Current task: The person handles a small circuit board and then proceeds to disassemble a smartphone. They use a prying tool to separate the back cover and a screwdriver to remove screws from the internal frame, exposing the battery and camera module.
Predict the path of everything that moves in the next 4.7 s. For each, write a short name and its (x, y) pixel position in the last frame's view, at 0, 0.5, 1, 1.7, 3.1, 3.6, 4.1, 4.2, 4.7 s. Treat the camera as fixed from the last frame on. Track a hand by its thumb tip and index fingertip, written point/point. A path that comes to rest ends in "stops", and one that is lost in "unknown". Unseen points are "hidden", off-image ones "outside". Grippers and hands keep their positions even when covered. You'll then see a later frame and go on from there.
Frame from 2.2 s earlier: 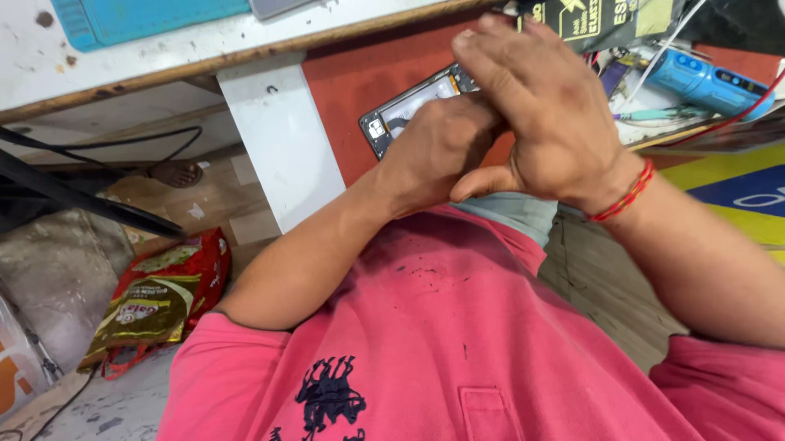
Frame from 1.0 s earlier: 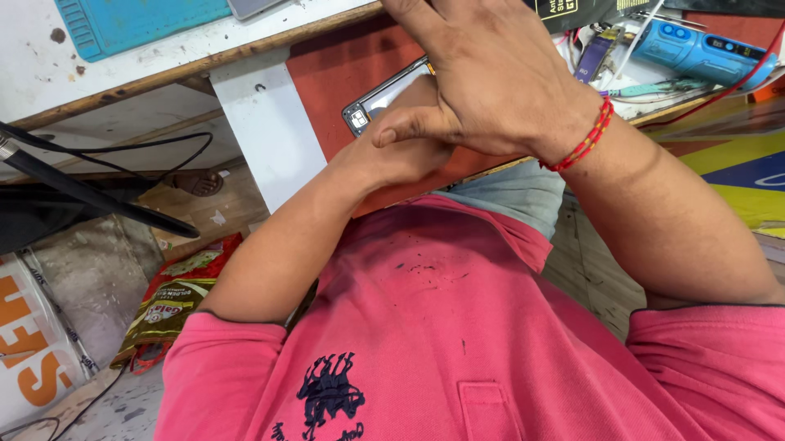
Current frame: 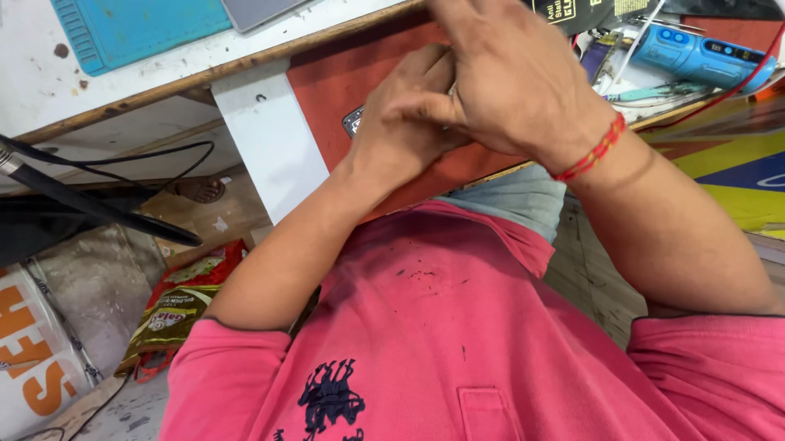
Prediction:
opened smartphone: (358, 119) (413, 96) (413, 88) (417, 85) (459, 71) (427, 94) stops
black and yellow screwdriver-style tool: hidden hidden (482, 81) (520, 85) (572, 77) (567, 82) (577, 65) (581, 65) (582, 60)
left hand: (468, 116)/(461, 71) (454, 131)/(447, 97) (453, 129)/(446, 94) (455, 128)/(448, 95) (437, 95)/(430, 87) outside outside outside outside
right hand: (398, 107)/(449, 21) (454, 85)/(466, 64) (477, 100)/(487, 68) (510, 94)/(526, 83) (565, 78)/(588, 73) (558, 85)/(584, 76) (571, 71)/(624, 49) (576, 65)/(630, 44) (577, 55)/(639, 32)

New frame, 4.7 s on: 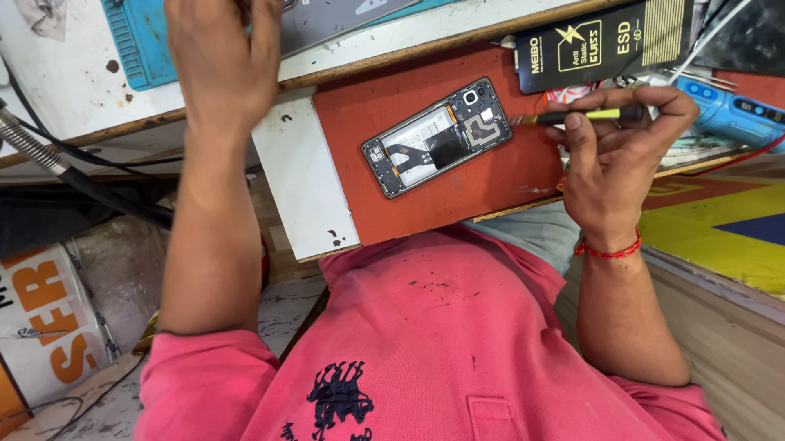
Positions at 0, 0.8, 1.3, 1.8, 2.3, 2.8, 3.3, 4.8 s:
opened smartphone: (437, 138) (445, 132) (448, 128) (450, 132) (448, 134) (447, 134) (449, 133) (455, 133)
black and yellow screwdriver-style tool: (581, 116) (566, 111) (565, 115) (564, 107) (546, 105) (529, 104) (524, 102) (541, 93)
left hand: outside/(268, 7) (446, 159)/(424, 124) (449, 158)/(426, 123) (447, 156)/(428, 123) (443, 158)/(425, 127) stops
right hand: (577, 112)/(634, 97) (550, 115)/(618, 107) (541, 119)/(606, 116) (537, 114)/(593, 88) (533, 125)/(545, 104) (531, 118)/(539, 100) (529, 118)/(531, 96) (536, 112)/(538, 94)

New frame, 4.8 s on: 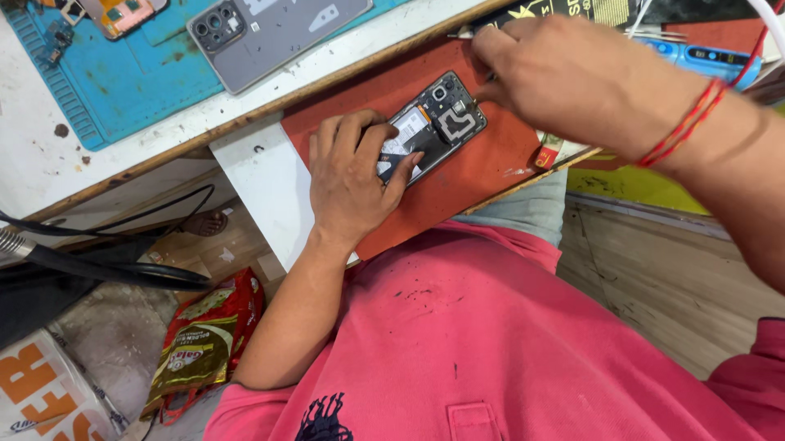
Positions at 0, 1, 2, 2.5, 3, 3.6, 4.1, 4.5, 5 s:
opened smartphone: (420, 132) (407, 128) (399, 144) (404, 138) (411, 143) (407, 141) (401, 147) (401, 147) (407, 140)
black and yellow screwdriver-style tool: (491, 77) (509, 80) (525, 103) stops
black motherboard cover plate: (454, 111) (454, 111) (454, 111) (441, 108) (447, 101) (479, 102) hidden hidden hidden
left hand: (417, 158)/(392, 135) (448, 152)/(429, 115) unknown
right hand: (491, 97)/(489, 78) (512, 88)/(526, 71) (539, 117)/(537, 118) (435, 166)/(456, 134) (460, 129)/(474, 128) (502, 103)/(523, 91) (481, 124)/(503, 124) (479, 123)/(501, 129) (473, 123)/(491, 133)

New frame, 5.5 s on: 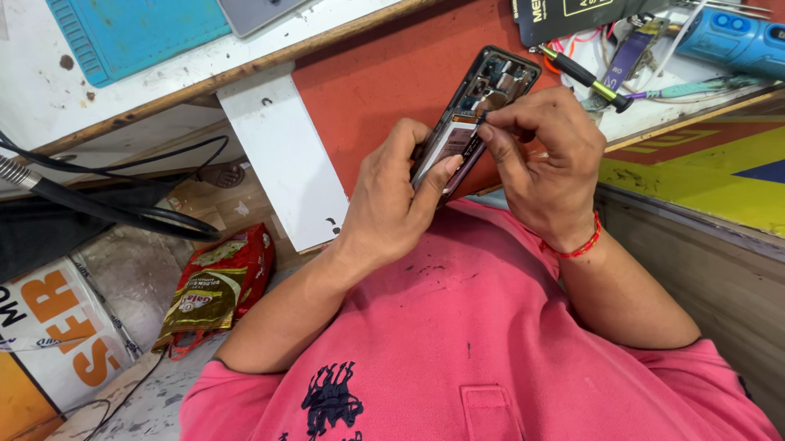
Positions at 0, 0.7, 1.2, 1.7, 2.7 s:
opened smartphone: (466, 129) (458, 125) (429, 106) (418, 116) (411, 116)
left hand: (456, 158)/(432, 151) (450, 149)/(426, 145) (429, 130)/(412, 121) (423, 152)/(417, 133) (424, 188)/(414, 148)
right hand: (486, 126)/(498, 122) (476, 119)/(507, 121) (470, 173)/(477, 143) (525, 116)/(514, 104) (606, 110)/(610, 90)

